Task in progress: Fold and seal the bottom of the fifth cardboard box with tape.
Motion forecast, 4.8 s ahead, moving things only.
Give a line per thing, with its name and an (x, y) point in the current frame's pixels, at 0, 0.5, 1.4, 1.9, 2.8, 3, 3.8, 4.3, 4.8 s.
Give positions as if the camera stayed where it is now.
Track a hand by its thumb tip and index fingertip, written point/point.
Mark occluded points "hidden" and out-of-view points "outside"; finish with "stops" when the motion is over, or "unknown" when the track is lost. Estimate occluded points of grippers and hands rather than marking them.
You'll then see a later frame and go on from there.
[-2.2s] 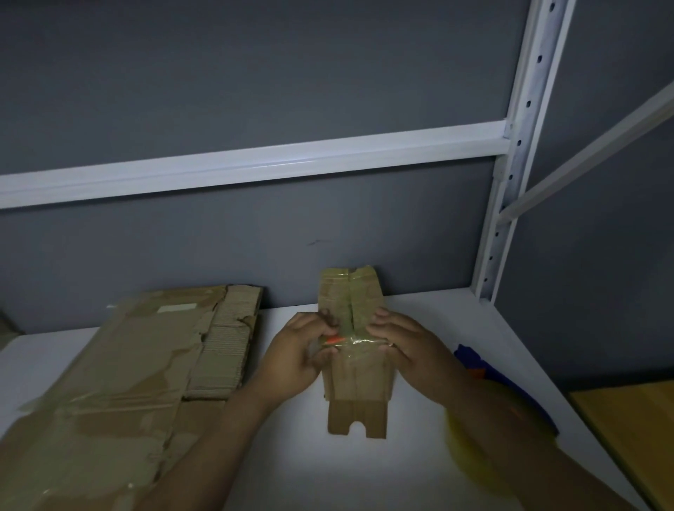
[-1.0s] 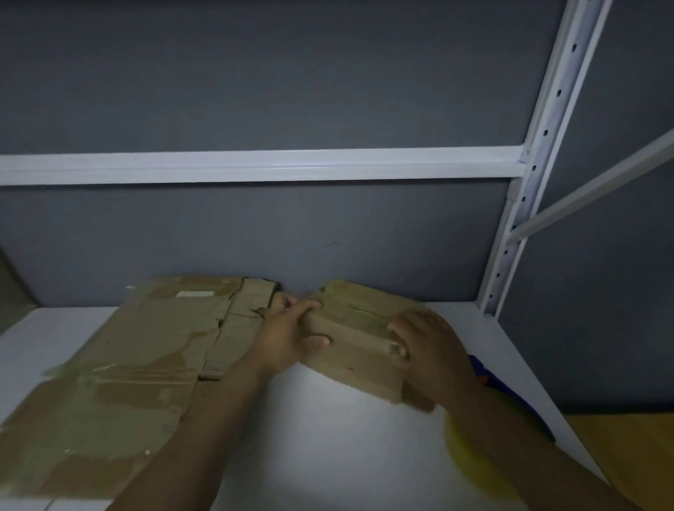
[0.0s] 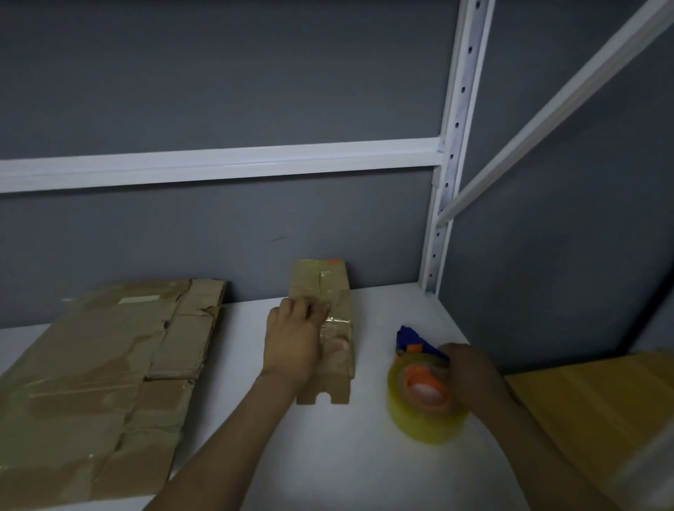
blue and orange tape dispenser: (424, 387) (418, 353) (395, 329) (387, 312) (374, 310) (401, 318) (397, 345) (388, 350) (404, 366)
left hand: (350, 334)/(322, 311) (405, 353)/(390, 337) (305, 295)/(313, 303) (279, 303)/(280, 320) (319, 342)/(306, 295) (321, 341)/(308, 297) (324, 354)/(312, 301) (322, 355)/(315, 299) (329, 361)/(317, 299)
right hand: (433, 365)/(436, 368) (422, 345)/(430, 315) (392, 339)/(390, 286) (374, 314)/(361, 264) (366, 319)/(349, 270) (392, 329)/(374, 279) (387, 361)/(380, 306) (366, 354)/(359, 310) (369, 347)/(364, 317)

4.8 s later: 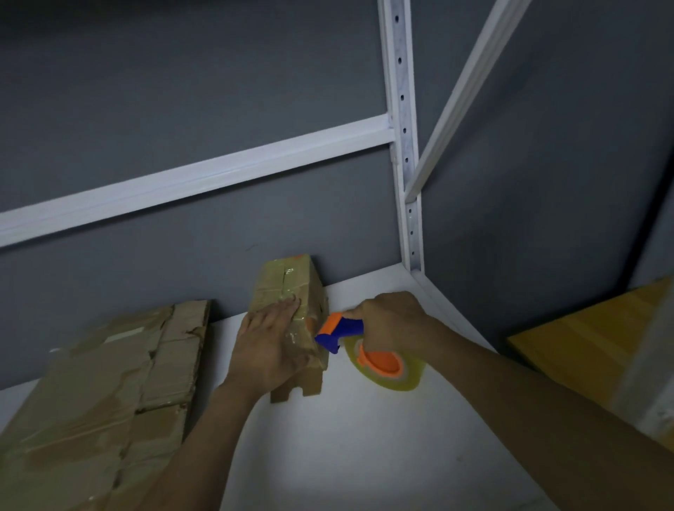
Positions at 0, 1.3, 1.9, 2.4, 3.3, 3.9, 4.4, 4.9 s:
small narrow cardboard box: (292, 322) (287, 328) (285, 327) (286, 327) (281, 343) (283, 346) (271, 325) (267, 304)
blue and orange tape dispenser: (374, 348) (408, 355) stops
left hand: (315, 357)/(294, 299) (252, 346)/(272, 318) (278, 341)/(275, 320) (276, 330)/(274, 320) (292, 355)/(266, 334) (273, 359)/(236, 329) (255, 346)/(232, 319) (242, 344)/(205, 319)
right hand: (351, 336)/(343, 307) (317, 332)/(294, 301) (299, 330)/(295, 310) (299, 324)/(298, 318) (263, 325)/(271, 303) (311, 310)/(323, 299) (306, 297)/(318, 314) (323, 319)/(332, 282)

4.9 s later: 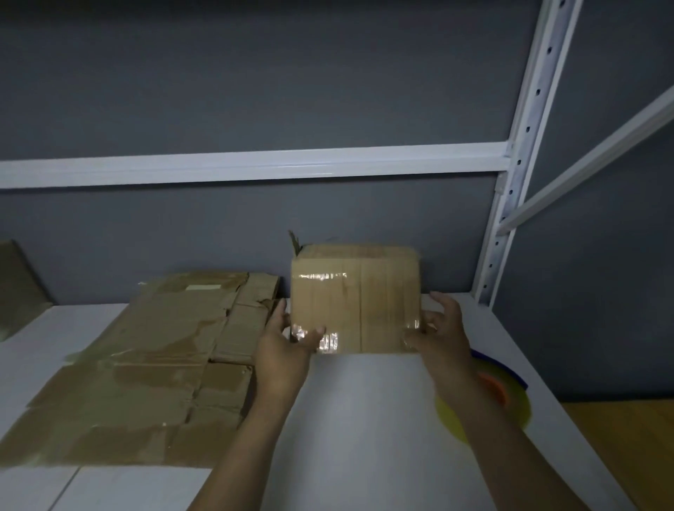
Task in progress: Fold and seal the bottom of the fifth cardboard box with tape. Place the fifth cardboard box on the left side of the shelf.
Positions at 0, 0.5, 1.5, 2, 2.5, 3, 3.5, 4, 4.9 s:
small narrow cardboard box: (356, 298) (359, 335) (348, 346) (346, 340) (331, 315) (67, 366) outside outside outside
left hand: (321, 329)/(291, 295) (334, 357)/(267, 300) (315, 300)/(318, 315) (330, 362)/(282, 301) (302, 339)/(276, 307) outside outside outside outside
right hand: (405, 328)/(422, 295) (433, 312)/(427, 310) (384, 322)/(391, 299) (389, 329)/(399, 303) (367, 319)/(384, 289) (88, 364)/(104, 325) outside outside outside

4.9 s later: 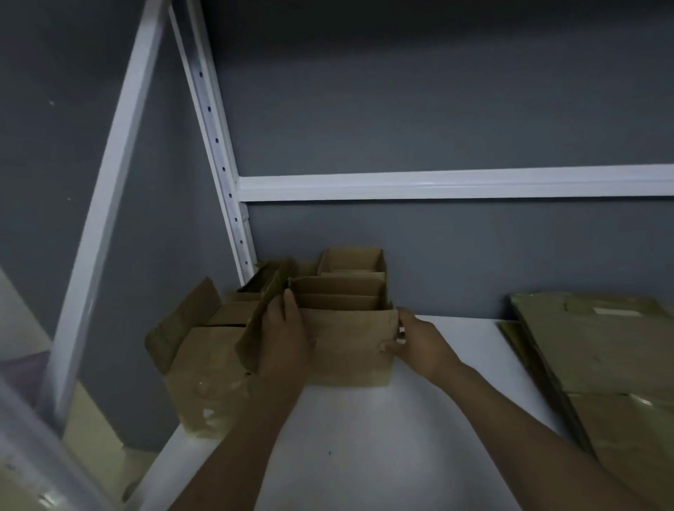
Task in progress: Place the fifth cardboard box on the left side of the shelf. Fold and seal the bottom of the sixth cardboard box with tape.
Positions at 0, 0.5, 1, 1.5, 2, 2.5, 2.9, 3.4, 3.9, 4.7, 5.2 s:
large cardboard box with white label: (606, 390) (606, 390) outside outside outside outside outside outside outside outside outside
left hand: (304, 324)/(278, 286) (516, 362)/(474, 326) outside/(602, 401) (633, 415)/(574, 387) outside outside outside outside outside outside outside
right hand: (379, 343)/(388, 315) (590, 383)/(583, 368) outside outside outside outside outside outside outside outside outside

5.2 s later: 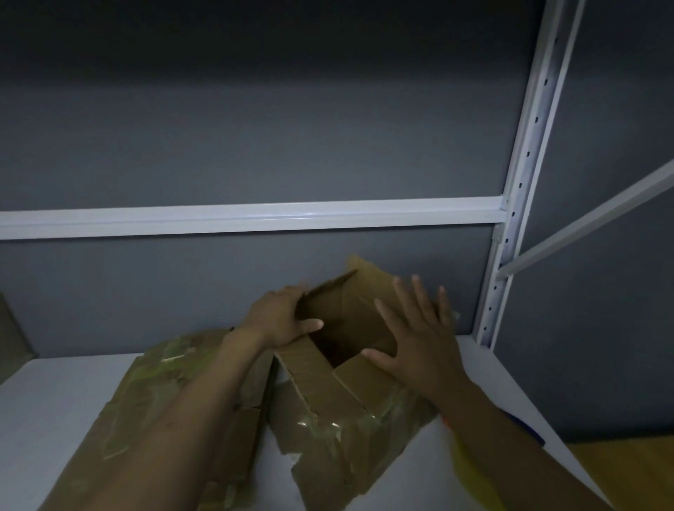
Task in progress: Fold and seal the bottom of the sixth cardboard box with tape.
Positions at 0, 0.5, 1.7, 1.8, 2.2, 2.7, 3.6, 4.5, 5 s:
blue and orange tape dispenser: (490, 451) (490, 451) (490, 451) (490, 451) (490, 451) (490, 451) (490, 451) (490, 451) (502, 426)
large cardboard box with white label: (358, 385) (353, 381) (350, 384) (350, 388) (347, 387) (361, 389) (351, 390) (366, 395) (382, 397)
left hand: (323, 319)/(307, 276) (326, 326)/(315, 307) (342, 332)/(343, 302) (339, 322)/(343, 305) (303, 291)/(283, 298) (363, 319)/(350, 296) (301, 323)/(273, 325) (399, 379)/(374, 330) (416, 380)/(384, 331)
right hand: (364, 347)/(383, 306) (370, 343)/(416, 284) (400, 328)/(396, 305) (374, 352)/(371, 333) (381, 405)/(369, 341) (390, 372)/(376, 337) (381, 358)/(397, 327) (463, 381)/(468, 354) (521, 422)/(534, 428)

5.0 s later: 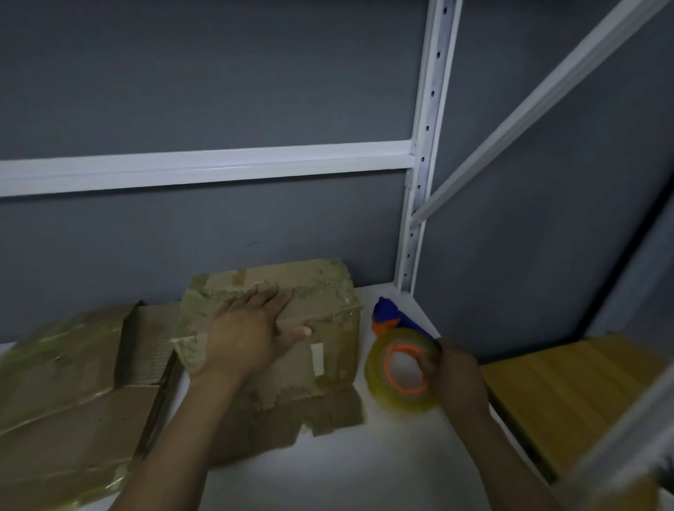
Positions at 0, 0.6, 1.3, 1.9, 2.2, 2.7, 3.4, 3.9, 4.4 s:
blue and orange tape dispenser: (402, 358) (317, 240) (292, 250) (280, 256) (290, 263) (264, 273) (269, 276) (311, 266) (317, 277)
large cardboard box with white label: (274, 348) (281, 345) (273, 334) (273, 334) (273, 334) (273, 334) (277, 338) (280, 340) (287, 339)
left hand: (308, 327)/(290, 284) (313, 316)/(294, 283) (246, 232)/(250, 236) (206, 261)/(209, 269) (207, 277)/(203, 281) (197, 303)/(198, 304) (250, 337)/(219, 271) (244, 336)/(225, 275) (281, 348)/(257, 275)
right hand: (420, 353)/(431, 356) (332, 234)/(350, 216) (301, 254)/(292, 206) (288, 256)/(273, 206) (300, 257)/(263, 233) (241, 278)/(238, 249) (244, 275)/(236, 253) (291, 257)/(279, 241) (284, 276)/(276, 258)

